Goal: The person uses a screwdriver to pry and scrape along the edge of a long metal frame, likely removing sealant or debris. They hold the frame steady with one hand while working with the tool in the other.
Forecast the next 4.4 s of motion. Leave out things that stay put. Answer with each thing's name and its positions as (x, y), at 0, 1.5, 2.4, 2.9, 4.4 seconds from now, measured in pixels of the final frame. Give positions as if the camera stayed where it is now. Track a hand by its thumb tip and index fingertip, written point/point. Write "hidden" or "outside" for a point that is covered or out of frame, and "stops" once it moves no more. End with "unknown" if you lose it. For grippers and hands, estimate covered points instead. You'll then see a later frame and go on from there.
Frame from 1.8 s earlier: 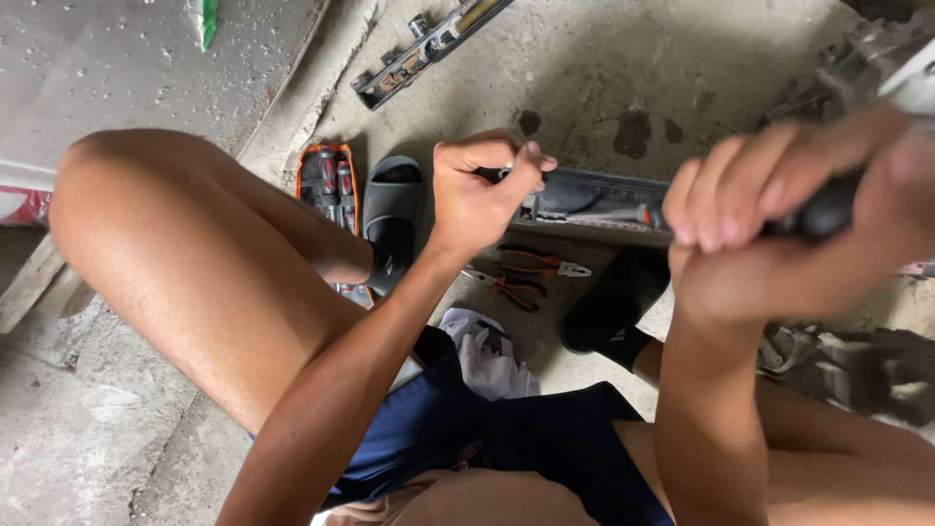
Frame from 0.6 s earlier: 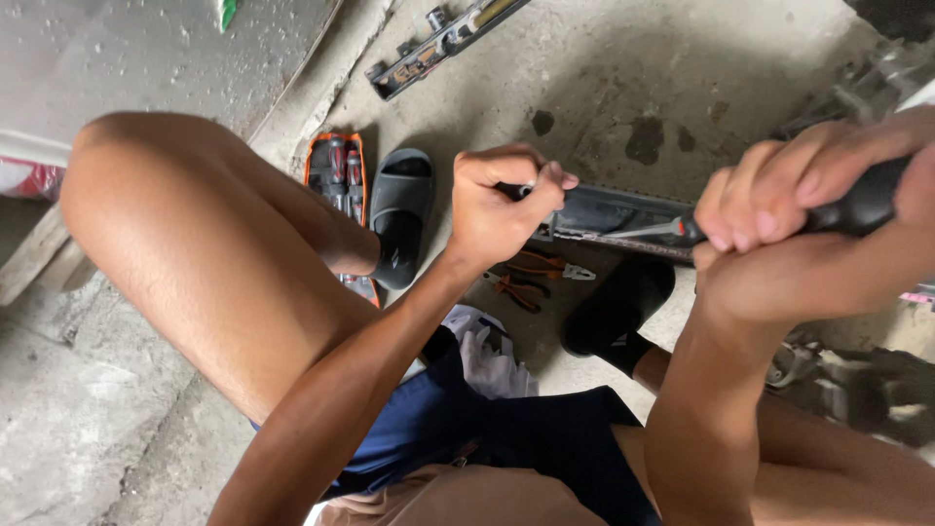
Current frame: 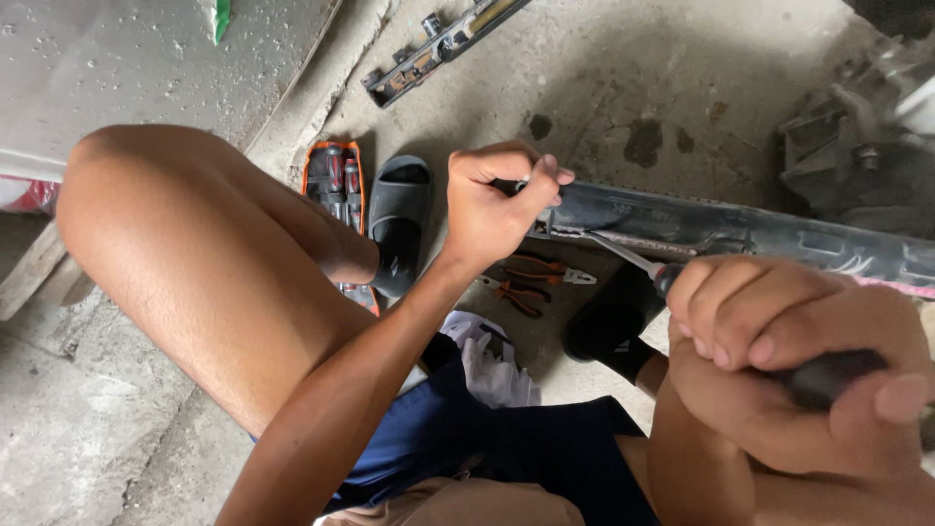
screwdriver with black and red handle: (675, 283) (694, 207) (687, 254) (594, 262) (581, 240)
long radiator frame with black tank and pink marks: (730, 240) (668, 222) (679, 227) (686, 219) (653, 203)
left hand: (552, 158)/(539, 200) (554, 166)/(551, 200) (512, 139)/(567, 177) (513, 134)/(564, 166) (579, 168)/(595, 160)
right hand: (881, 377)/(775, 346) (916, 137)/(801, 172) (930, 347)/(814, 310) (779, 373)/(697, 358) (636, 330)/(662, 299)

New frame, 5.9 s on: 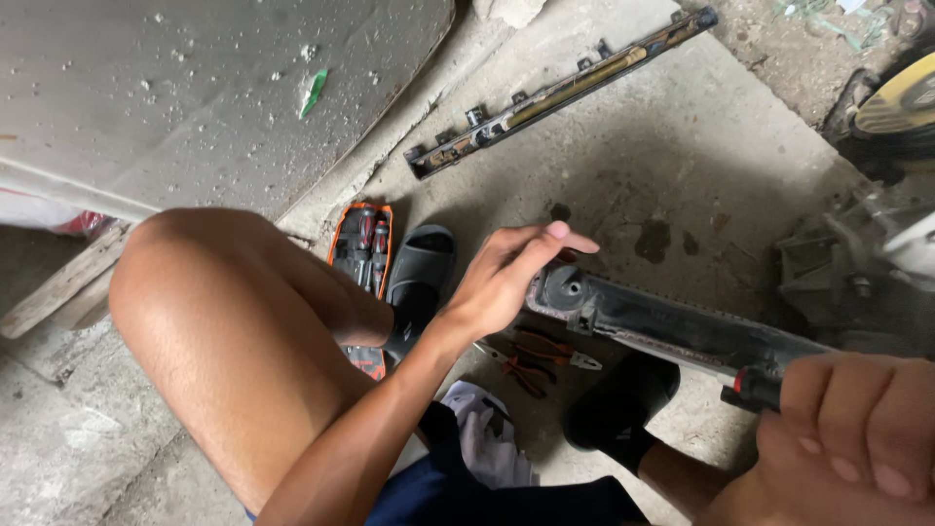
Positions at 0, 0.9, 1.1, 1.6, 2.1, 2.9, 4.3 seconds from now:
screwdriver with black and red handle: (752, 387) (741, 395) (736, 394) (694, 388) (615, 375) (571, 360) (562, 405)
long radiator frame with black tank and pink marks: (730, 348) (728, 341) (736, 344) (741, 343) (742, 343) (753, 342) (753, 352)
left hand: (560, 232)/(586, 250) (534, 225)/(560, 241) (539, 231)/(560, 248) (564, 250)/(579, 268) (581, 263)/(596, 272) (584, 250)/(602, 262) (593, 261)/(610, 274)
right hand: (928, 455)/(909, 488) (910, 459)/(892, 496) (929, 461)/(909, 491) (886, 484)/(841, 486) outside/(651, 499) (516, 469)/(548, 483) outside/(529, 519)

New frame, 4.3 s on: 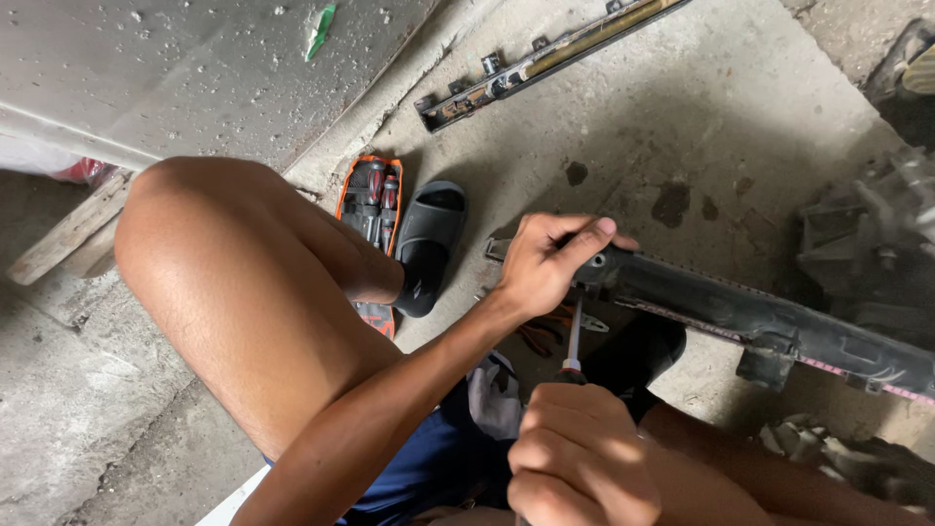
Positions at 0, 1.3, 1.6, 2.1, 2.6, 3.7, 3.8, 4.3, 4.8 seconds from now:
screwdriver with black and red handle: (571, 371) (634, 355) (534, 303) (510, 414) (566, 376) (577, 394) (577, 394) (570, 392) (576, 371)
long radiator frame with black tank and pink marks: (767, 324) (859, 379) (859, 379) (782, 328) (775, 327) (770, 326) (769, 325) (763, 326) (755, 321)
left hand: (609, 225)/(625, 239) (569, 320)/(620, 203) (504, 325)/(591, 226) (499, 511)/(533, 448) (581, 524)/(587, 490) (638, 521)/(614, 505) (636, 518)/(608, 499) outside/(600, 507) outside/(599, 507)
right hand: (497, 490)/(533, 477) (642, 405)/(609, 329) (674, 368)/(612, 249) (608, 308)/(591, 220) (569, 310)/(587, 220) (545, 304)/(596, 219) (544, 301)/(597, 219) stops

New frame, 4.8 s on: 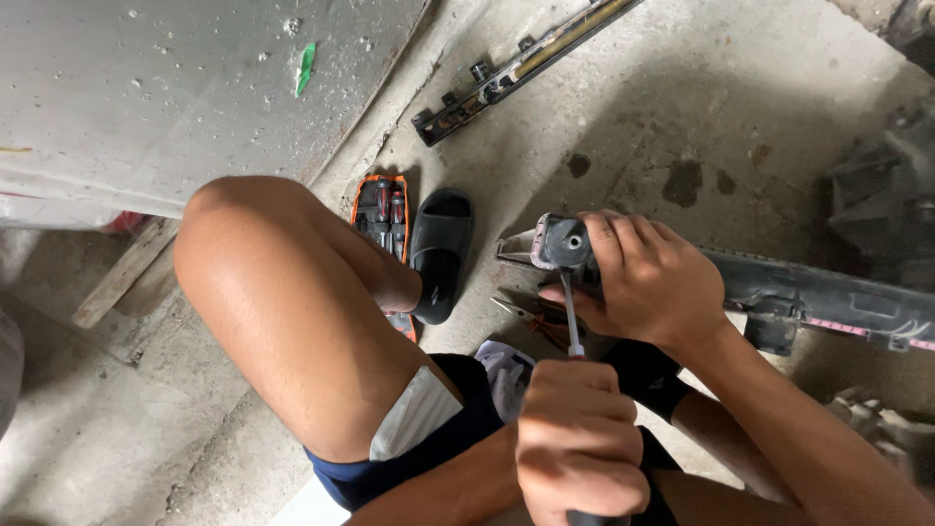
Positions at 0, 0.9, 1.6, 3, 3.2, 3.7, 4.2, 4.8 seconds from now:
screwdriver with black and red handle: (576, 357) (696, 268) (533, 310) (787, 316) (749, 342) (764, 373) (691, 395) (770, 285)
long radiator frame with black tank and pink marks: (767, 289) (789, 299) (784, 301) (840, 311) (805, 295) (833, 300) (814, 301) (854, 314)
left hand: (647, 517)/(611, 489) (784, 260)/(732, 304) (539, 254)/(554, 320) (560, 226)/(581, 221) (579, 237)/(579, 220) (581, 218)/(575, 220) (585, 208)/(565, 223) (592, 188)/(576, 204)
right hand: (551, 291)/(596, 210) (574, 283)/(606, 246) (590, 247)/(583, 210) outside/(741, 332) (888, 388)/(717, 334) (840, 360)/(721, 370) (724, 394)/(660, 387) (836, 232)/(737, 294)

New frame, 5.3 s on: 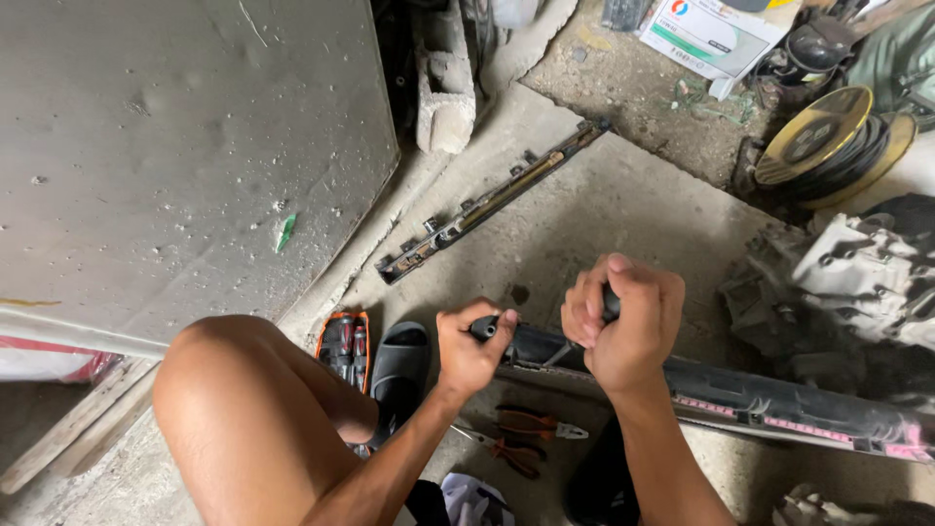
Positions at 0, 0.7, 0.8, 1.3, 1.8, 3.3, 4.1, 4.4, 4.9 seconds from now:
screwdriver with black and red handle: (592, 321) (612, 383) (615, 366) (591, 327) (578, 430) (618, 339) (619, 438) (628, 414) (667, 357)
long radiator frame with black tank and pink marks: (709, 392) (721, 395) (718, 394) (717, 392) (711, 392) (722, 392) (722, 391) (735, 394) (748, 403)
right hand: (622, 259)/(601, 314) (637, 352)/(610, 398) (647, 319)/(616, 375) (644, 230)/(623, 281) (590, 483)/(570, 487) (665, 284)/(632, 335) (626, 434)/(590, 440) (645, 394)/(624, 392) (690, 321)/(663, 371)

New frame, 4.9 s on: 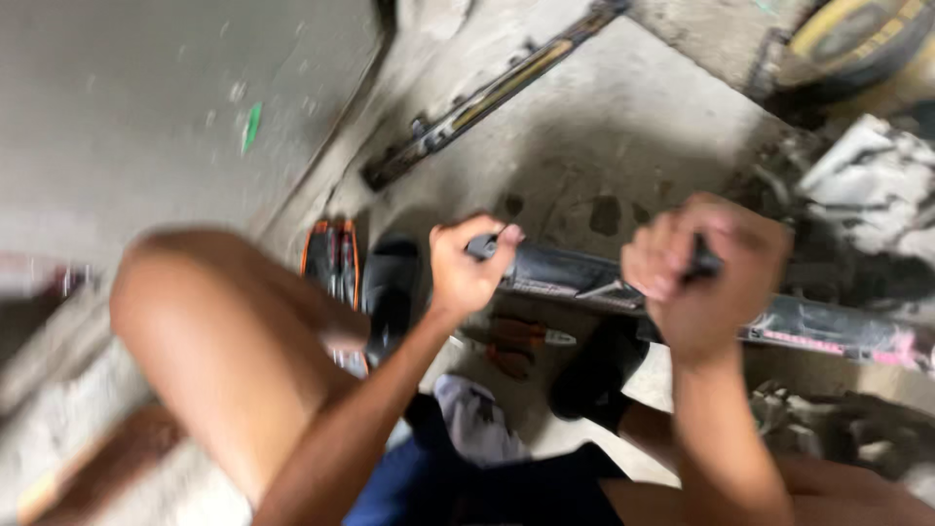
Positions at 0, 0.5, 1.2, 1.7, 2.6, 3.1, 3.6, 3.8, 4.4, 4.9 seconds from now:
screwdriver with black and red handle: (675, 267) (638, 336) (620, 337) (624, 322) (646, 266) (608, 261) (625, 331) (610, 342) (634, 281) (609, 250)
long radiator frame with black tank and pink marks: (745, 313) (722, 299) (720, 301) (730, 302) (743, 305) (720, 303) stops
left hand: (517, 227)/(512, 234) (513, 225)/(503, 235) (516, 236)/(513, 235) (541, 277)/(539, 253) (512, 282)/(523, 246) (511, 285)/(528, 244) (511, 289)/(530, 248) (514, 289)/(524, 252) (510, 286)/(520, 255) (514, 281)/(521, 249)
right hand: (706, 229)/(668, 282) (701, 357)/(644, 370) (694, 381)/(647, 410) (733, 344)/(679, 376) (711, 200)/(682, 252) (653, 192)/(631, 216) (692, 348)/(643, 374) (651, 378)/(606, 391) (671, 236)/(649, 280) (673, 160)/(652, 206)

